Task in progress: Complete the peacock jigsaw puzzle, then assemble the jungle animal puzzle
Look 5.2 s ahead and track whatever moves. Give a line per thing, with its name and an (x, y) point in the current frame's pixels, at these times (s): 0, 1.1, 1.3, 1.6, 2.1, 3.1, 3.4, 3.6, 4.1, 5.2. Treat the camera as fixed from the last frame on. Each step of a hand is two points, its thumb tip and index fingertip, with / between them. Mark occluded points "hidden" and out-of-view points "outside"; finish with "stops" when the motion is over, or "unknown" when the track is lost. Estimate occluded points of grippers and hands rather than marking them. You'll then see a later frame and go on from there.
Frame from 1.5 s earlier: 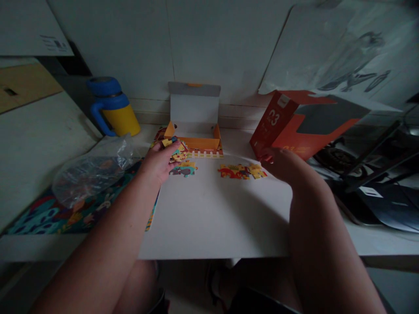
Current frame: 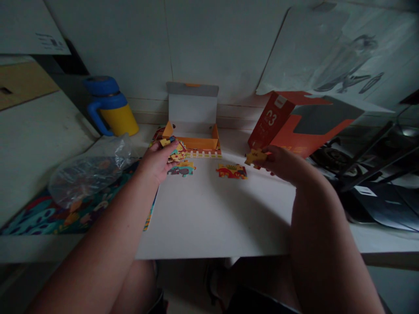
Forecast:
stack of loose puzzle pieces: (174, 149) (175, 149) (175, 149) (174, 149) (175, 150) (199, 171) (200, 169) (194, 162) (187, 158) (186, 157)
red lion puzzle section: (232, 172) (232, 172) (232, 172) (232, 172) (230, 174) (267, 174) stops
yellow puzzle piece: hidden (209, 171) (209, 170) (209, 170) (215, 171) (227, 173) (232, 173) (236, 174) stops
yellow puzzle piece with dark animal: hidden hidden hidden hidden hidden hidden (209, 161) (230, 148) (236, 154) (216, 170)
left hand: (181, 142)/(174, 140) (181, 143)/(175, 140) (181, 143)/(175, 140) (181, 142)/(175, 141) (181, 142)/(175, 141) (211, 173)/(210, 159) (208, 173)/(206, 159) (201, 161)/(197, 153) (195, 154)/(190, 149) (194, 152)/(189, 149)

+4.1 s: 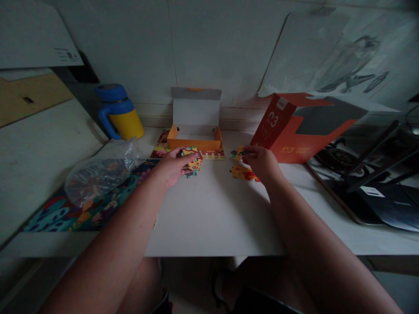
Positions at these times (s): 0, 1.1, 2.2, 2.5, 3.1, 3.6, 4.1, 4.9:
stack of loose puzzle pieces: (192, 160) (190, 159) (190, 159) (190, 160) (201, 166) (203, 167) (188, 153) (187, 155)
yellow puzzle piece with dark animal: (239, 155) (220, 171) (225, 171) (225, 172) (230, 178) stops
green and yellow puzzle piece: hidden hidden hidden hidden hidden (215, 162) (252, 153) (260, 172)
left hand: (199, 155)/(195, 151) (198, 154)/(193, 151) (198, 154)/(194, 151) (199, 154)/(194, 151) (210, 164)/(204, 155) (209, 159)/(206, 157) (190, 144)/(186, 147) (189, 144)/(186, 147)
right hand: (244, 156)/(241, 150) (224, 176)/(220, 167) (231, 175)/(227, 167) (230, 176)/(227, 171) (219, 176)/(216, 158) (219, 172)/(219, 162) (252, 160)/(258, 149) (253, 181)/(251, 171)

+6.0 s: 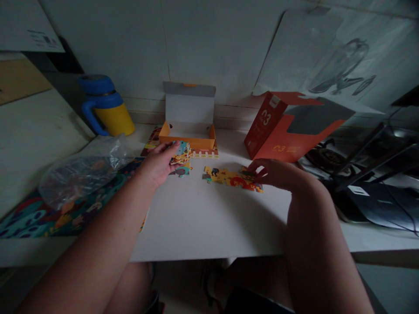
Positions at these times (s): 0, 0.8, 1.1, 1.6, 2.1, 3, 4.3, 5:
stack of loose puzzle pieces: (181, 154) (181, 152) (182, 153) (182, 153) (182, 153) (197, 164) (200, 165) (202, 165)
light blue puzzle piece: hidden hidden hidden hidden hidden (199, 160) (208, 162) (214, 156)
left hand: (184, 142)/(178, 145) (183, 143)/(179, 145) (182, 144)/(179, 145) (182, 144)/(179, 145) (183, 143)/(179, 145) (205, 155)/(199, 154) (209, 173)/(203, 157) (207, 171)/(203, 155)
right hand: (253, 180)/(249, 174) (263, 164)/(253, 160) (266, 166)/(253, 161) (255, 169)/(253, 165) (242, 181)/(241, 166) (201, 181)/(203, 154) (212, 163)/(217, 160) (217, 156)/(225, 158)

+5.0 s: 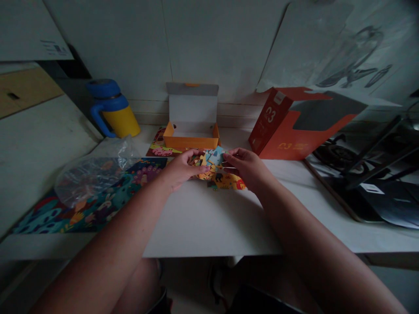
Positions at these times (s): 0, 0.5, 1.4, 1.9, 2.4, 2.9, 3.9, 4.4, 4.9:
stack of loose puzzle pieces: (206, 164) (200, 160) (195, 155) (195, 156) (194, 155) (200, 157) (197, 160) stops
red lion puzzle section: (240, 184) (240, 184) (240, 184) (250, 193) (254, 206) stops
yellow puzzle piece: (228, 181) (228, 181) (228, 181) (231, 196) (231, 201) stops
yellow puzzle piece with dark animal: (216, 181) (216, 181) (216, 181) (215, 202) stops
green and yellow puzzle piece: (254, 170) (254, 170) (254, 177) (254, 180) (258, 187) stops
light blue puzzle piece: (218, 155) (235, 149) (230, 161) (235, 161) (239, 171) (235, 162) (238, 162) (244, 162) (233, 173)
blue and yellow puzzle piece: (209, 159) (202, 153) (196, 148) (196, 148) (196, 147) (202, 149) (220, 166) stops
left hand: (211, 170)/(207, 154) (205, 161)/(199, 152) (200, 156)/(192, 148) (201, 156)/(193, 149) (199, 155)/(192, 148) (204, 159)/(197, 150) (204, 159)/(196, 151) (202, 159)/(194, 151) (201, 157)/(193, 150)
right hand: (221, 154)/(229, 157) (237, 145)/(243, 147) (236, 157)/(234, 155) (239, 161)/(239, 158) (249, 168)/(246, 167) (237, 153)/(238, 154) (233, 165)/(235, 159) (240, 166)/(241, 159) (232, 167)/(230, 167)

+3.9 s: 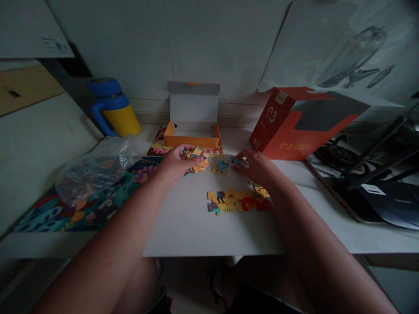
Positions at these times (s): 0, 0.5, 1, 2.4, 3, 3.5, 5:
stack of loose puzzle pieces: (198, 160) (198, 158) (196, 157) (175, 143) (178, 145) (182, 147) (183, 149)
red lion puzzle section: (253, 203) (253, 203) (253, 203) (253, 203) (253, 203) hidden (261, 211)
green and yellow puzzle piece: (259, 188) (259, 188) (259, 188) (259, 188) (259, 188) (259, 186) (250, 187)
light blue puzzle piece: (238, 162) (245, 162) (234, 172) (237, 166) stops
gray and teal animal puzzle section: (189, 172) (189, 172) (189, 172) (178, 168) (178, 203) stops
left hand: (204, 159)/(196, 151) (203, 159)/(195, 150) (202, 157)/(194, 149) (180, 140)/(171, 137) (182, 140)/(174, 137) (185, 142)/(176, 140) (188, 144)/(179, 140)
right hand: (234, 165)/(236, 159) (240, 166)/(242, 159) (233, 167)/(231, 167) (184, 180)/(180, 165) (198, 219)/(193, 194) (224, 211)/(222, 197) (203, 211)/(200, 205)

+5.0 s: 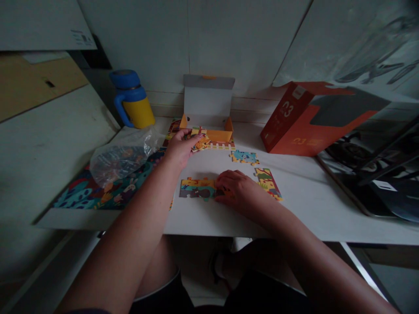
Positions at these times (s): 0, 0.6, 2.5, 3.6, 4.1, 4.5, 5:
stack of loose puzzle pieces: (199, 140) (199, 139) (198, 138) (204, 141) (205, 143) stops
yellow puzzle piece with dark animal: (223, 189) (225, 187) (235, 192) stops
green and yellow puzzle piece: (264, 177) (274, 177) stops
left hand: (204, 135)/(196, 132) (204, 134)/(195, 132) (202, 133)/(194, 131) (210, 138)/(201, 134) (211, 139)/(203, 135) (213, 142)/(205, 137) (213, 143)/(205, 138)
right hand: (218, 198)/(215, 192) (215, 197)/(216, 188) (208, 292)/(213, 304) (239, 178)/(233, 175) (254, 157)/(250, 154) (255, 161)/(249, 157) (253, 170)/(251, 161)

